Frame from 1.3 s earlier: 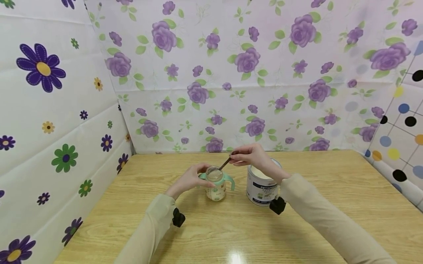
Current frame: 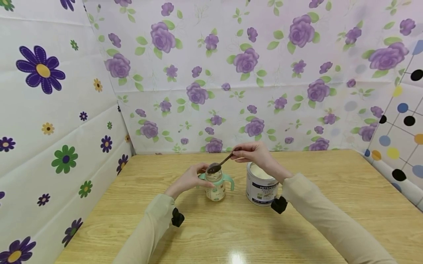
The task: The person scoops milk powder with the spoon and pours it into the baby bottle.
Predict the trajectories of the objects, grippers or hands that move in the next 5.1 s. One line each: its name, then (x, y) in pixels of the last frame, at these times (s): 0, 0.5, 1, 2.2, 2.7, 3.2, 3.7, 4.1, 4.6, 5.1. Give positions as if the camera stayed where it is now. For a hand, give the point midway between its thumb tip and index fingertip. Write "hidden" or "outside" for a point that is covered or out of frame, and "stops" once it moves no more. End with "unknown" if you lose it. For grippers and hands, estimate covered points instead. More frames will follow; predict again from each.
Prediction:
dark brown spoon: (223, 161) (226, 157) (238, 149) (274, 146) (275, 153) (275, 156) (274, 157) (270, 159) (266, 160) (264, 165)
left hand: (212, 176) (212, 176) (212, 176) (234, 162) (249, 166) (252, 168) (256, 170) stops
right hand: (230, 151) (234, 147) (246, 140) (282, 136) (281, 142) (280, 146) (279, 148) (275, 149) (267, 152) (266, 156)

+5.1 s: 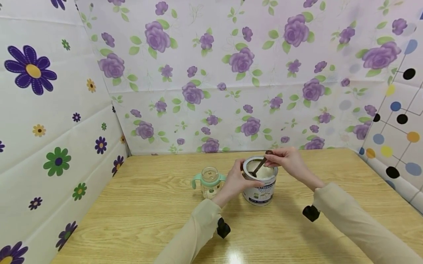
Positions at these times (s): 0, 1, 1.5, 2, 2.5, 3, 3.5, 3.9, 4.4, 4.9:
dark brown spoon: (260, 165) (264, 168) (265, 167) (268, 163) (269, 160) (269, 160) (272, 158) (272, 158) (272, 156) (266, 151)
left hand: (253, 170) (253, 170) (253, 171) (253, 171) (253, 171) (253, 171) (253, 171) (252, 171) (249, 166) (233, 157)
right hand: (262, 156) (266, 156) (269, 154) (273, 151) (276, 149) (276, 150) (281, 148) (281, 147) (282, 147) (275, 142)

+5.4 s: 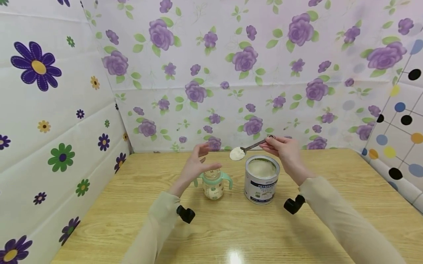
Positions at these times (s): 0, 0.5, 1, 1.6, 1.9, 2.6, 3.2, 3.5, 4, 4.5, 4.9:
dark brown spoon: (251, 147) (239, 149) (230, 153) (224, 156) (222, 157) (221, 160) (220, 162) (221, 163) (222, 167) stops
left hand: (212, 153) (205, 162) (210, 171) stops
right hand: (261, 138) (249, 140) (238, 142) (231, 144) (228, 145) (223, 150) (224, 152) (225, 154) (229, 160) stops

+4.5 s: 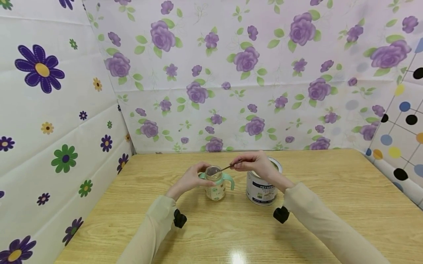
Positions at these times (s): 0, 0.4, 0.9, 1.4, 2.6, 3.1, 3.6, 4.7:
dark brown spoon: (225, 169) (225, 168) (224, 167) (224, 166) (245, 147) (264, 143) (275, 149) (276, 157)
left hand: (212, 174) (213, 174) (213, 175) (212, 175) (211, 168) (218, 159) (240, 161) (255, 170)
right hand: (232, 162) (232, 162) (232, 160) (231, 158) (256, 141) (274, 137) (284, 143) (282, 151)

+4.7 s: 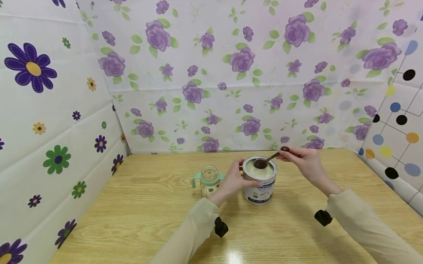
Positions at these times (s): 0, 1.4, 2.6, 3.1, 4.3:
dark brown spoon: (271, 157) (262, 168) (267, 164) (270, 161) (272, 159)
right hand: (277, 151) (264, 159) (273, 153) (276, 152) (281, 150)

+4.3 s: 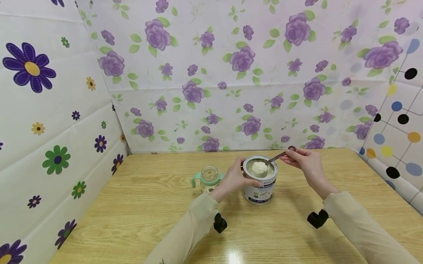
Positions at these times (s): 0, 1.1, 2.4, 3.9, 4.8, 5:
dark brown spoon: (272, 159) (264, 147) (230, 152) (218, 161) (219, 165) (219, 165)
left hand: (252, 170) (229, 152) (204, 167) (208, 175) stops
right hand: (282, 150) (274, 139) (238, 141) (222, 150) (224, 156) (225, 157)

